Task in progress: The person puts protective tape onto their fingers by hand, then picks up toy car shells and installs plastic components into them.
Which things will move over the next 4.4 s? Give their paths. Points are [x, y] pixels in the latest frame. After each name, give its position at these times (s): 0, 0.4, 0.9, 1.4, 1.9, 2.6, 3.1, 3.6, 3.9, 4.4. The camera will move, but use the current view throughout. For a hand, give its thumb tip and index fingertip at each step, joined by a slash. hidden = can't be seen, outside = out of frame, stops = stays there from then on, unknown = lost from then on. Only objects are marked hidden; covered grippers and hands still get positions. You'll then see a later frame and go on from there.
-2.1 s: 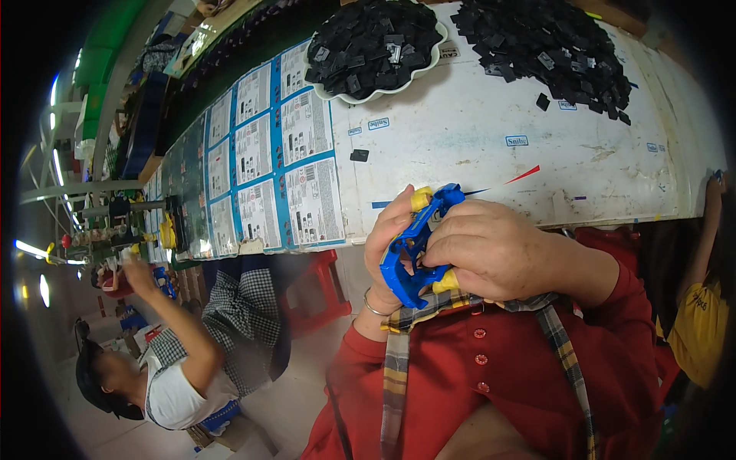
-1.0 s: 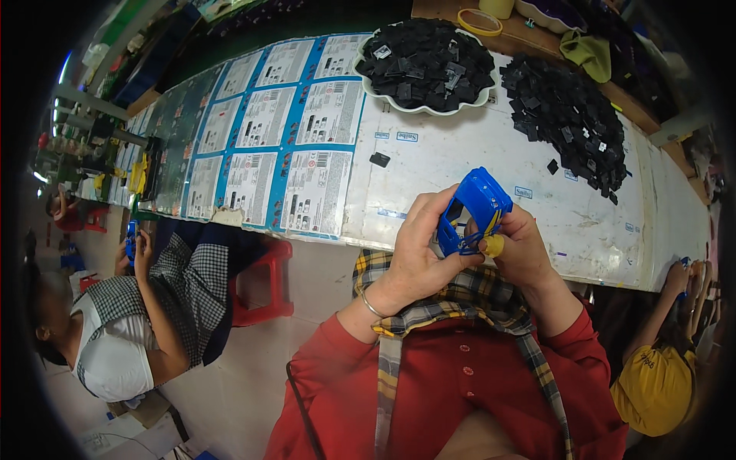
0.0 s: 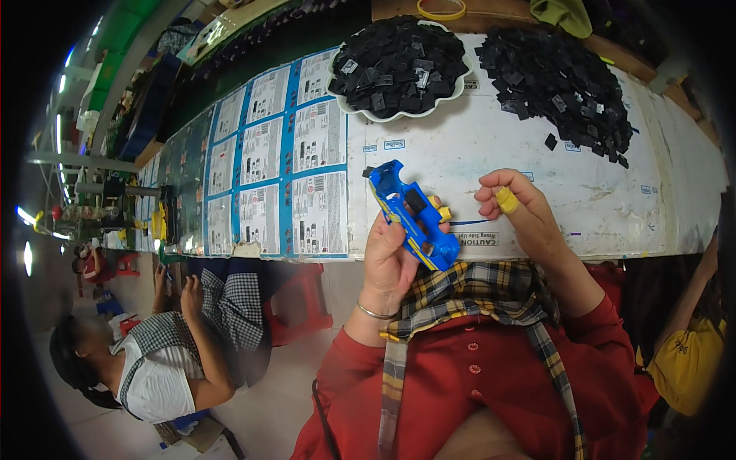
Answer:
blue toy car shell: [413, 216] [411, 213] [357, 213] [307, 209] [284, 188] [284, 202] stops
yellow tape roll: [442, 8] [442, 8] [442, 8] [442, 8] [442, 8] [445, 8] [495, 140] [465, 226] [455, 233] [433, 236]
left hand: [399, 224]/[417, 193] [380, 217]/[404, 191] [331, 216]/[354, 196] [310, 206]/[295, 191] [294, 198]/[269, 191] [433, 221]/[420, 230] [415, 211]/[415, 203] [448, 256]/[453, 241] [447, 263]/[446, 252] [460, 267]/[455, 258]
right hand: [498, 192]/[482, 185] [528, 176]/[500, 169] [546, 172]/[507, 162] [541, 180]/[505, 169] [512, 188]/[498, 182] [466, 29]/[449, 17] [513, 180]/[504, 171] [501, 241]/[485, 233] [507, 237]/[499, 223] [482, 257]/[476, 255]

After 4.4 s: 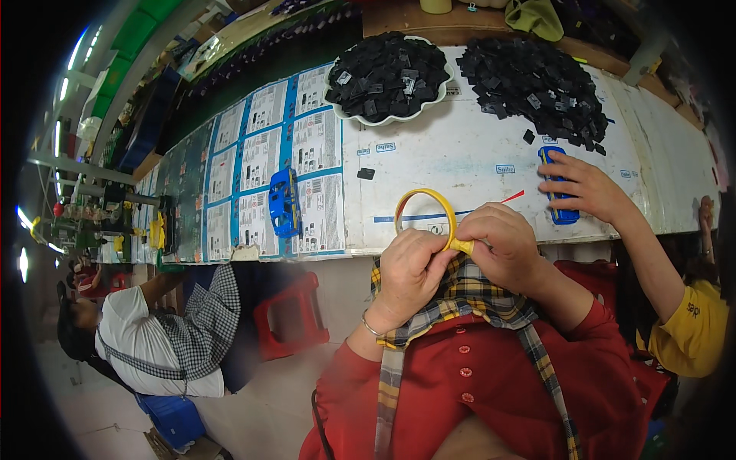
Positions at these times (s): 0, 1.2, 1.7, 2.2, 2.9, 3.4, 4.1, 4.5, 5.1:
yellow tape roll: [424, 219] [434, 216] [433, 215] [436, 217] [451, 226] [456, 222] [461, 233] [445, 194] [487, 226]
left hand: [452, 251]/[447, 242] [461, 251]/[454, 242] [461, 250]/[452, 239] [453, 241]/[447, 230] [454, 232]/[438, 214] [457, 229]/[442, 217] [461, 226]/[474, 205] [460, 195]/[473, 190] [484, 269]/[477, 253]
right hand: [472, 239]/[466, 235] [481, 240]/[478, 232] [474, 238]/[478, 230] [481, 248]/[493, 235] [478, 231]/[469, 191] [470, 234]/[464, 201] [479, 231]/[479, 211] [487, 229]/[491, 211] [511, 194]/[511, 177]

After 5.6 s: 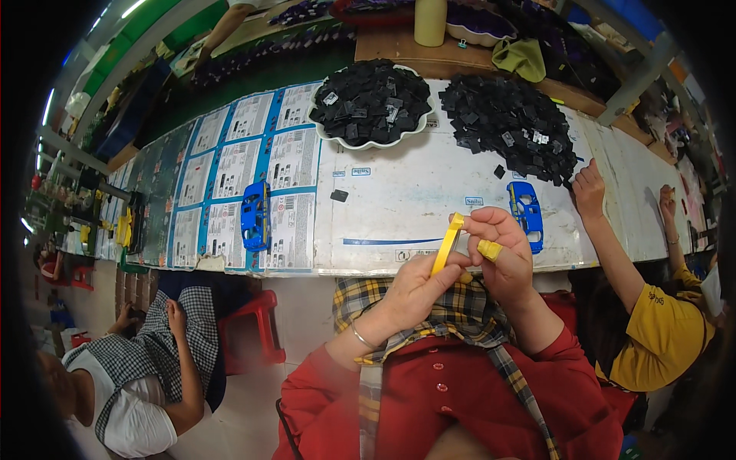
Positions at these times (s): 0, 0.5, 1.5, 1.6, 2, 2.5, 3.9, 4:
yellow tape roll: [445, 251] [451, 251] [432, 237] [431, 229] [418, 212] [430, 238] [437, 244] [437, 244]
left hand: [458, 270]/[464, 264] [454, 267]/[467, 276] [442, 257]/[454, 245] [449, 252]/[462, 239] [435, 236]/[452, 220] [440, 255]/[471, 243] [433, 257]/[426, 227] [434, 257]/[427, 227]
right hand: [484, 246]/[474, 215] [483, 245]/[474, 212] [470, 255]/[455, 208] [472, 256]/[452, 210] [476, 269]/[452, 218] [479, 258]/[465, 203] [463, 260]/[453, 211] [463, 261]/[453, 209]

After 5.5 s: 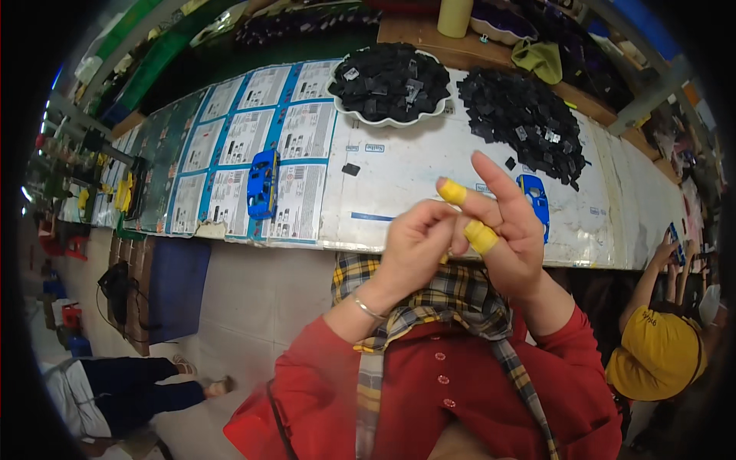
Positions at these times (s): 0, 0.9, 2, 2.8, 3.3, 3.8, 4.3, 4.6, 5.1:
yellow tape roll: hidden [431, 227] [432, 230] [435, 233] [436, 226] [436, 241] [425, 205] [441, 216] [456, 242]
left hand: [455, 221]/[458, 218] [447, 285]/[426, 235] [431, 247]/[433, 217] [441, 253]/[420, 204] [441, 250]/[418, 201] [435, 248]/[417, 198] [417, 211]/[412, 165] [431, 253]/[420, 192] [457, 288]/[462, 261]
right hand: [464, 231]/[465, 167] [486, 291]/[427, 240] [457, 248]/[469, 190] [458, 239]/[473, 188] [460, 234]/[474, 185] [453, 239]/[465, 188] [457, 253]/[469, 199] [465, 233]/[481, 189] [476, 212]/[488, 176]

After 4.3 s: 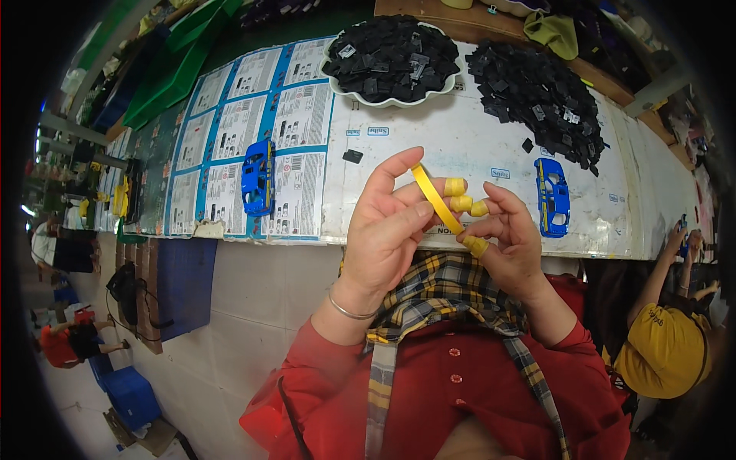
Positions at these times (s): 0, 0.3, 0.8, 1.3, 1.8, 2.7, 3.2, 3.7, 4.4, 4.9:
yellow tape roll: [436, 199] [454, 212] [470, 235] [437, 222] [427, 208] [464, 220] [465, 252] [455, 246] [458, 208] [452, 175]
left hand: [428, 207]/[420, 153] [444, 253]/[430, 184] [471, 287]/[477, 256] [466, 259]/[468, 211] [445, 221]/[447, 189] [477, 275]/[479, 260] [455, 287]/[462, 279] [441, 283]/[439, 272] [460, 246]/[466, 226] [447, 216]/[462, 208]
right hand: [472, 246]/[484, 187] [480, 223]/[497, 174] [493, 203]/[505, 161] [491, 229]/[492, 165] [492, 249]/[474, 180] [498, 229]/[501, 168] [509, 221]/[513, 172] [510, 222]/[524, 165] [493, 244]/[491, 184] [501, 253]/[500, 170]

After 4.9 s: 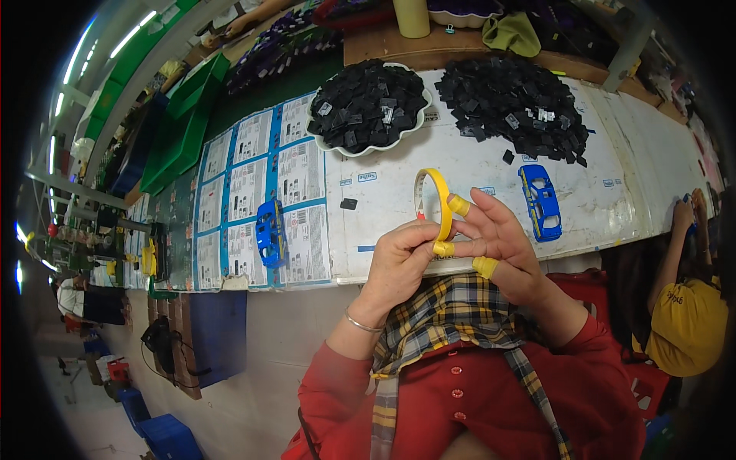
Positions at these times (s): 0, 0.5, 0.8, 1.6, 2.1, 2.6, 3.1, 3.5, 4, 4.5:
yellow tape roll: [434, 205] [443, 209] [424, 218] [395, 203] [416, 235] [429, 258] [428, 228] [439, 240] [445, 247] [446, 252]
left hand: [436, 243]/[449, 233] [429, 249]/[451, 244] [426, 262]/[446, 254] [406, 246]/[410, 238] [413, 270]/[424, 264] [400, 281]/[418, 270] [423, 224]/[406, 187] [434, 216]/[438, 214] [435, 212]/[443, 215] [440, 218]/[446, 224]
right hand: [489, 268]/[471, 192] [480, 267]/[476, 183] [479, 263]/[463, 192] [459, 241]/[433, 177] [472, 217]/[457, 149] [473, 216]/[462, 145] [459, 226]/[441, 175] [471, 220]/[450, 178] [474, 219]/[468, 159] [475, 229]/[468, 165]

